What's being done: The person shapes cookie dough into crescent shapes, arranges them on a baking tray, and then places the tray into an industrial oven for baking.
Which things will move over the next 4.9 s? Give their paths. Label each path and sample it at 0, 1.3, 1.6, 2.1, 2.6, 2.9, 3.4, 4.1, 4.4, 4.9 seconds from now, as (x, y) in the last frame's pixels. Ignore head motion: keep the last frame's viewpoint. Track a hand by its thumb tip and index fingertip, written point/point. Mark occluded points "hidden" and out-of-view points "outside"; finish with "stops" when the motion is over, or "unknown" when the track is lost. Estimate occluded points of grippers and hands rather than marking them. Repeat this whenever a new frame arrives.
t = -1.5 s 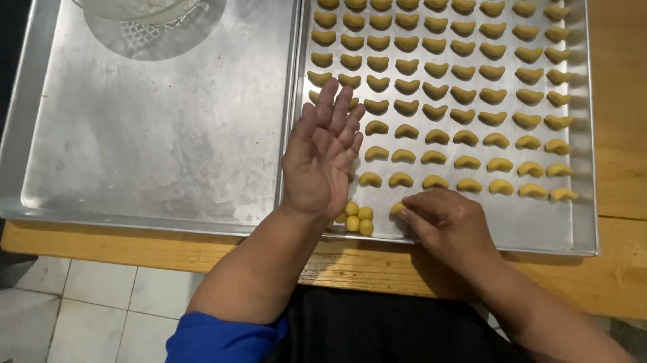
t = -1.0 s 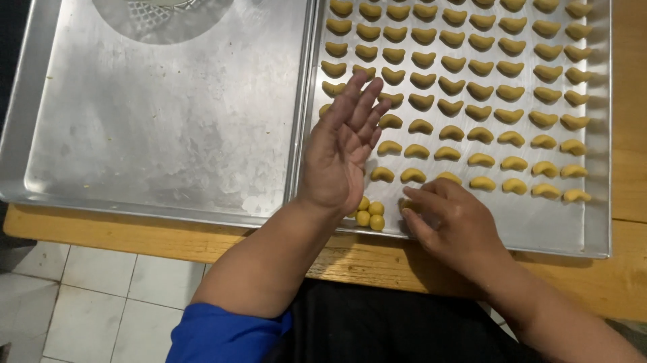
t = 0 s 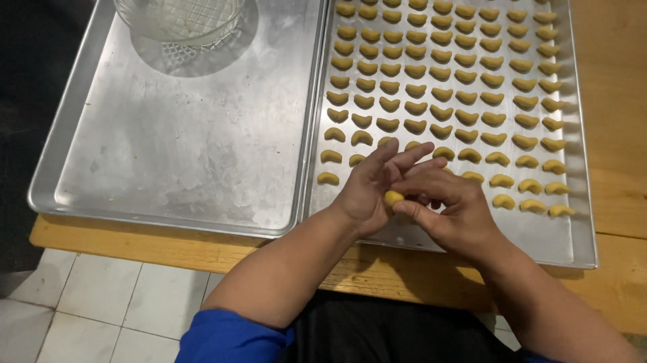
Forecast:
yellow dough piece: (393, 199) (414, 214) (413, 213) (412, 212) (415, 200) (416, 194) (426, 203) hidden hidden hidden
left hand: (390, 142)/(431, 146) (362, 151)/(440, 141) (371, 147)/(435, 158) (367, 150)/(444, 160) (426, 158)/(452, 169) (416, 143)/(437, 147) (389, 142)/(462, 153) (381, 160)/(459, 157) (378, 164)/(456, 168) (373, 163)/(454, 156)
right hand: (390, 206)/(392, 186) (381, 219)/(446, 139) (372, 280)/(411, 172) (451, 190)/(439, 169) (436, 213)/(428, 210) (463, 219)/(457, 215) (481, 190)/(465, 146) (395, 239)/(442, 157) (382, 287)/(424, 175) (428, 221)/(476, 131)

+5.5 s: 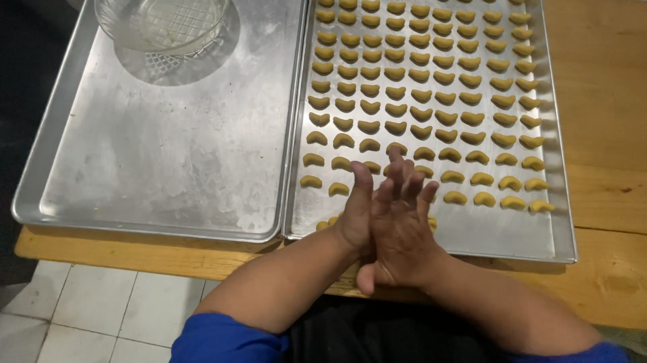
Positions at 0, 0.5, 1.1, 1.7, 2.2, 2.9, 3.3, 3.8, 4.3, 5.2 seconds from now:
yellow dough piece: hidden (399, 219) hidden hidden (399, 216) (446, 214) (473, 212) (456, 219) stops
left hand: (346, 173)/(419, 161) (346, 170)/(418, 149) (365, 174)/(418, 143) (356, 181)/(415, 152) (350, 166)/(430, 158) (457, 194)/(453, 165) (407, 153)/(408, 135) (336, 131)/(361, 118) (315, 121)/(338, 108) (341, 148)/(390, 149)
right hand: (356, 297)/(386, 175) (385, 260)/(430, 150) (360, 302)/(400, 191) (402, 231)/(461, 129) (477, 230)/(452, 126) (444, 233)/(441, 228) (473, 219)/(476, 205) (459, 225)/(460, 211) (376, 213)/(363, 200) (347, 256)/(349, 153)

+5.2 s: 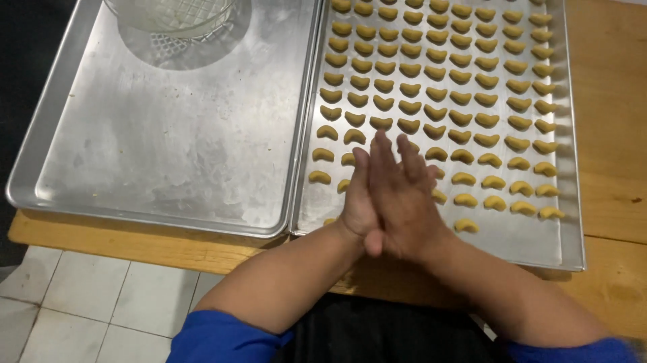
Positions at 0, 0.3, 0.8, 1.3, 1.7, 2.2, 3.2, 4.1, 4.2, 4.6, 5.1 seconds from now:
yellow dough piece: hidden hidden hidden hidden hidden hidden (405, 212) (512, 229) (526, 231) (516, 224) (510, 221)
left hand: (359, 144)/(411, 148) (376, 148)/(442, 144) (350, 153)/(437, 157) (357, 167)/(438, 149) (368, 168)/(435, 153) (370, 170)/(439, 163) (357, 159)/(430, 159) (532, 208)/(508, 177) (532, 194)/(510, 168) (449, 140)/(455, 131) (453, 147)/(454, 141)
right hand: (363, 257)/(368, 150) (376, 226)/(429, 126) (363, 280)/(398, 171) (419, 213)/(474, 123) (401, 229)/(469, 131) (378, 252)/(439, 148) (462, 245)/(445, 125) (492, 241)/(484, 243) (507, 235)/(500, 227) (509, 228)/(511, 216) (502, 233)/(501, 215)

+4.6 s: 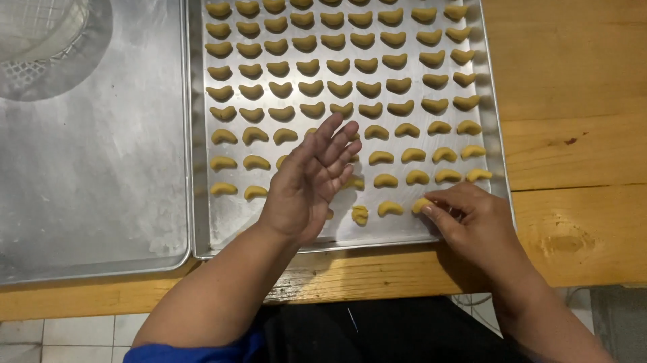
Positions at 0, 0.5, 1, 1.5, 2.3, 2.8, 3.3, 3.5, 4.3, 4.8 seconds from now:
yellow dough piece: hidden hidden hidden hidden (250, 228) (207, 220) hidden hidden hidden hidden
left hand: (310, 136)/(338, 115) (320, 142)/(343, 125) (323, 142)/(342, 128) (312, 150)/(328, 128) (196, 149)/(231, 126) (212, 157)/(271, 144) (169, 180)/(280, 142) (176, 169)/(240, 177) (178, 203)/(268, 145) (203, 197)/(287, 152)
right hand: (426, 206)/(427, 192) (419, 213)/(417, 193) (425, 214)/(422, 196) (419, 222)/(419, 199) (282, 229)/(258, 227) (237, 221)/(230, 207) (233, 214)/(270, 105) (231, 306)/(225, 192) (252, 241)/(293, 117) (225, 316)/(237, 190)

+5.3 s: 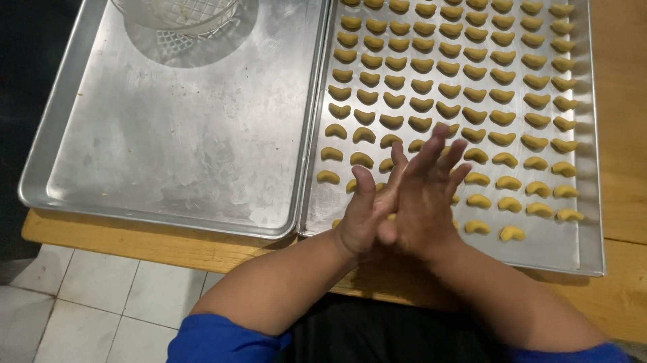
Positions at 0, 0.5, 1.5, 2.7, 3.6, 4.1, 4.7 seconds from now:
yellow dough piece: (392, 217) (392, 207) (356, 191) (322, 194) stops
yellow dough piece: hidden hidden (362, 230) (362, 230) (374, 210) (380, 209) (387, 207)
left hand: (366, 174)/(406, 140) (346, 155)/(424, 146) (309, 156)/(340, 111) (289, 136)/(311, 109) (333, 141)/(407, 154) (358, 284)/(420, 154) (345, 139)/(437, 156)
right hand: (371, 231)/(432, 139) (440, 221)/(447, 111) (355, 190)/(352, 183) (347, 205)/(339, 193) (414, 184)/(392, 160) (383, 251)/(426, 149) (419, 190)/(424, 153)

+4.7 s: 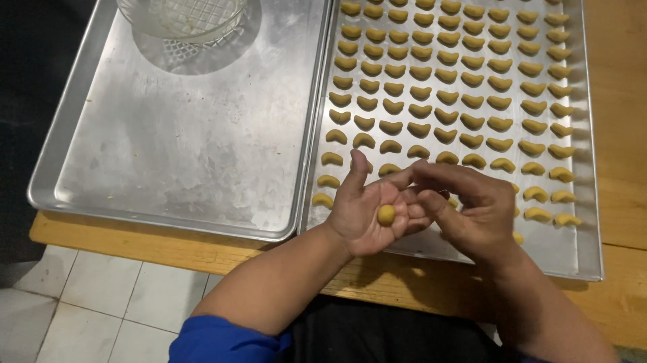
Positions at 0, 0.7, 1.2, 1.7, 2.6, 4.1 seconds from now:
yellow dough piece: (386, 214) (392, 228) hidden hidden (400, 218) (384, 216)
left hand: (344, 147)/(435, 163) (345, 171)/(422, 148) (375, 184)/(438, 153) (364, 187)/(427, 156) (347, 167)/(434, 155) (311, 139)/(334, 115)
right hand: (416, 197)/(421, 161) (367, 211)/(396, 153) (373, 272)/(437, 164) (377, 275)/(423, 175) (462, 226)/(457, 120) (386, 220)/(389, 208)

